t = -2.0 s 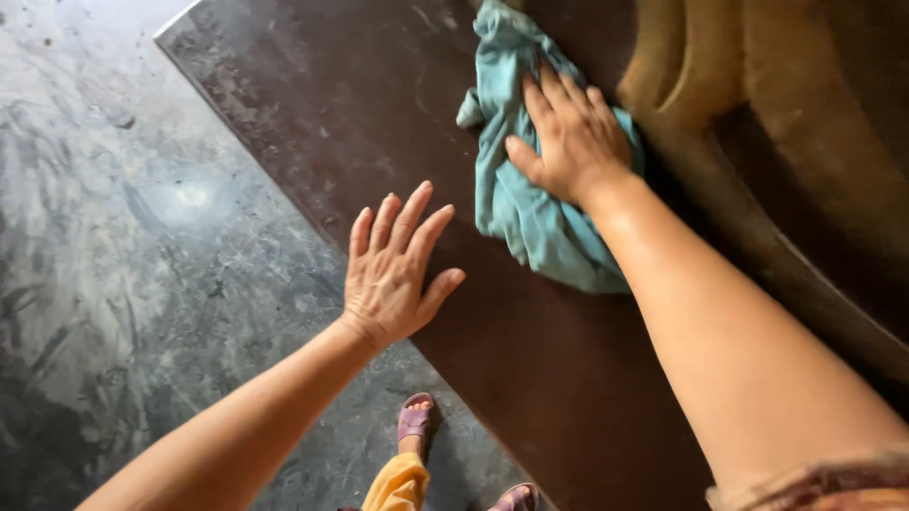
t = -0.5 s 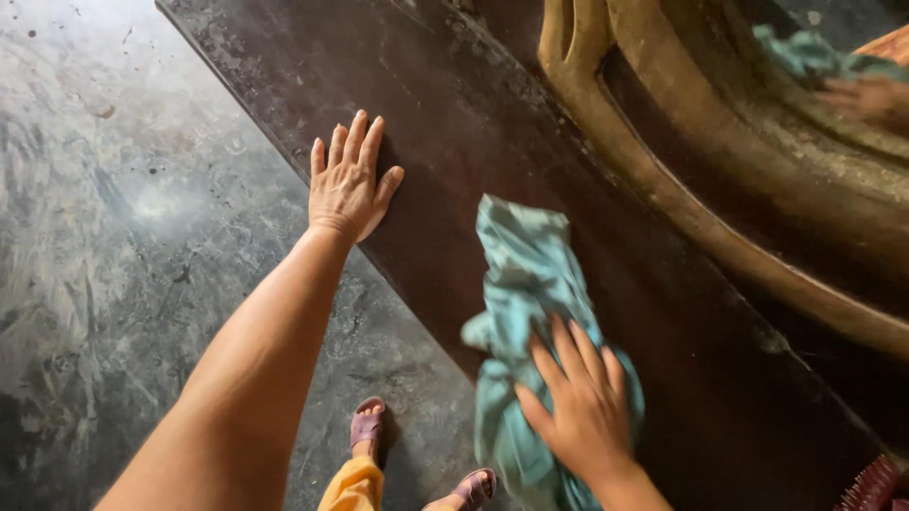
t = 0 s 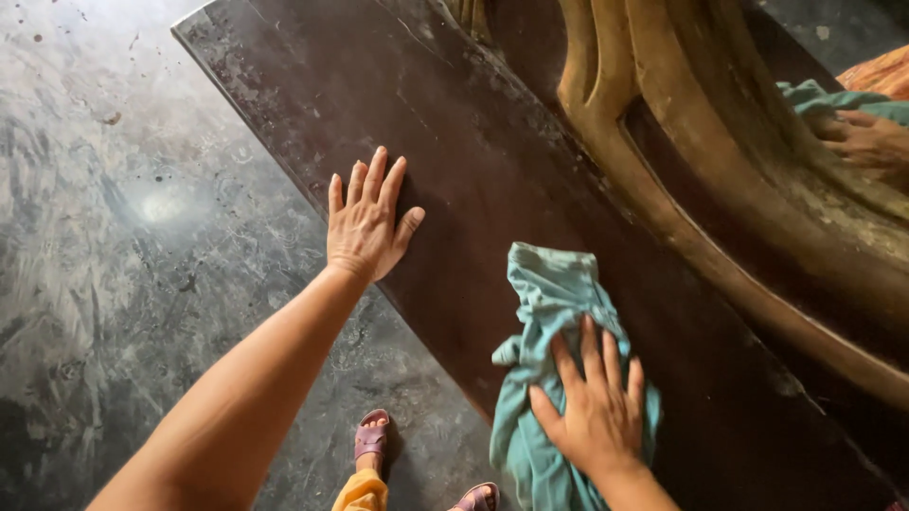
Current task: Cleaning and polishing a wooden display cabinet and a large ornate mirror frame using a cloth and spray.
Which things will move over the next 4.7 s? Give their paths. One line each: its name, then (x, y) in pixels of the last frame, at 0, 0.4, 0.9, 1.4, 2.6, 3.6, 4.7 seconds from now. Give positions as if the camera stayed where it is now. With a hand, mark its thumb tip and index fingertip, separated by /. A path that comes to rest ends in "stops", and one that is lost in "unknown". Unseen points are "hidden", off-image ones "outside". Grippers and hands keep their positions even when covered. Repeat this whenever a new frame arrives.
teal cleaning cloth: (568, 372) (535, 273) (526, 208) (496, 301) (586, 401) (534, 212) (572, 315)
left hand: (421, 210)/(397, 159) (416, 213)/(389, 164) (418, 218)/(392, 173) (424, 216)/(407, 167) (413, 217)/(397, 172) (427, 216)/(403, 170) (648, 394)/(620, 354)
right hand: (533, 393)/(557, 334) (502, 262)/(514, 203) (495, 201)/(503, 148) (464, 322)/(485, 266) (548, 400)/(596, 350) (497, 188)/(533, 146) unknown

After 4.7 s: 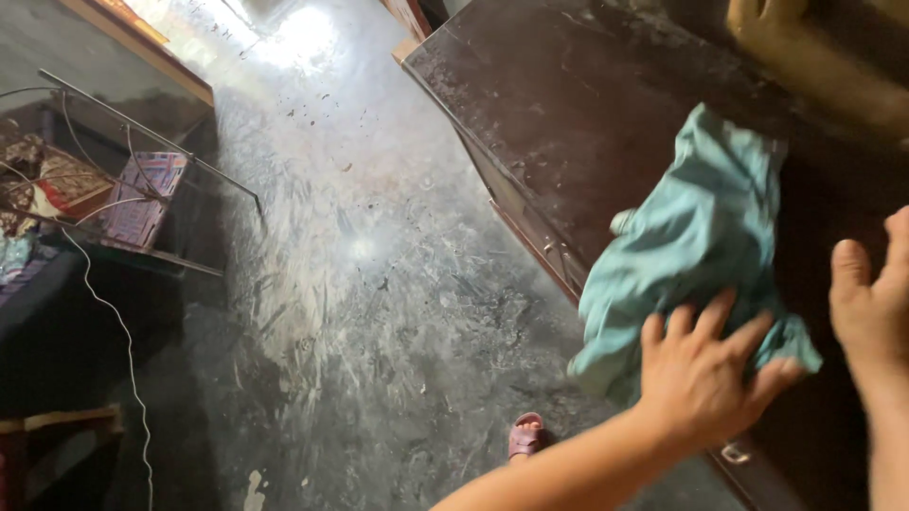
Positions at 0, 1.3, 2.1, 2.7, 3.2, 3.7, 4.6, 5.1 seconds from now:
teal cleaning cloth: (693, 263) (601, 183) (603, 152) (639, 184) (590, 104) (614, 10) (605, 4) (668, 22)
left hand: (793, 374)/(763, 322) (689, 241)/(651, 188) (675, 201)/(654, 158) (712, 266)/(699, 206) (661, 142)/(642, 98) (680, 39)/(666, 1) (678, 11)/outside (756, 42)/(735, 0)

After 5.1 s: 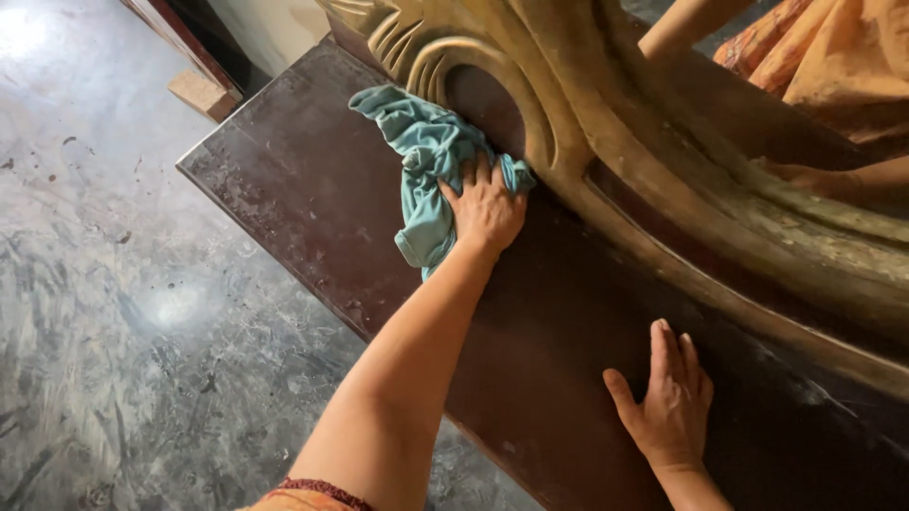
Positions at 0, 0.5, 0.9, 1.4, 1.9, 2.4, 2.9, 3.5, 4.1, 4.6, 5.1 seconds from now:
teal cleaning cloth: (443, 170) (488, 197) (526, 223) (577, 317) (468, 299) (404, 235) (365, 122) (383, 126) (378, 152) (287, 243) (307, 207)
left hand: (522, 192)/(494, 153) (568, 242)/(552, 190) (598, 278)/(592, 230) (620, 423)/(638, 359) (510, 389)/(518, 318) (460, 303)/(454, 241) (438, 131)/(393, 87) (473, 143)/(427, 102) (449, 169)/(425, 120) (350, 242)/(325, 192) (371, 197)/(343, 149)
right hand: (607, 369)/(659, 322) (604, 353)/(660, 305) (616, 349)/(675, 299) (672, 368)/(734, 321) (612, 338)/(655, 303) (506, 281)/(554, 238) (504, 275)/(557, 241) (501, 276)/(555, 242) (522, 281)/(567, 243) stops

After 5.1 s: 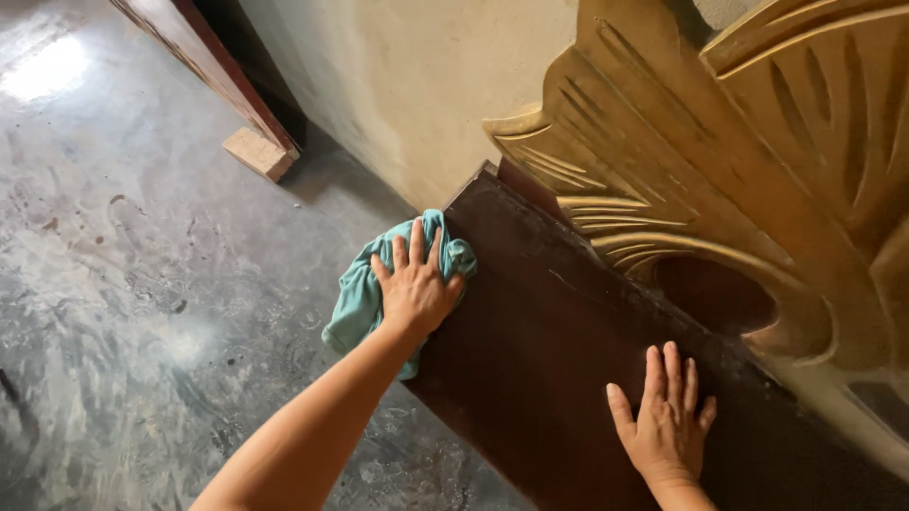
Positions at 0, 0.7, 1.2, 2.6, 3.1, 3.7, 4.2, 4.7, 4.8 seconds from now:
teal cleaning cloth: (395, 287) (491, 231) (486, 225) (543, 357) (358, 313) (295, 430) (424, 433) (654, 470) (702, 477)
left hand: (460, 282)/(435, 231) (548, 266)/(553, 237) (543, 263)/(537, 223) (600, 464)/(610, 405) (386, 301)/(377, 291) (272, 397)/(286, 413) (419, 436)/(418, 409) (406, 400)/(408, 374) (407, 350)/(407, 326)
right hand: (611, 387)/(657, 350) (611, 385)/(657, 349) (610, 383)/(656, 348) (652, 404)/(707, 371) (650, 398)/(709, 369) (592, 316)/(636, 286) (438, 467)/(446, 399) unknown

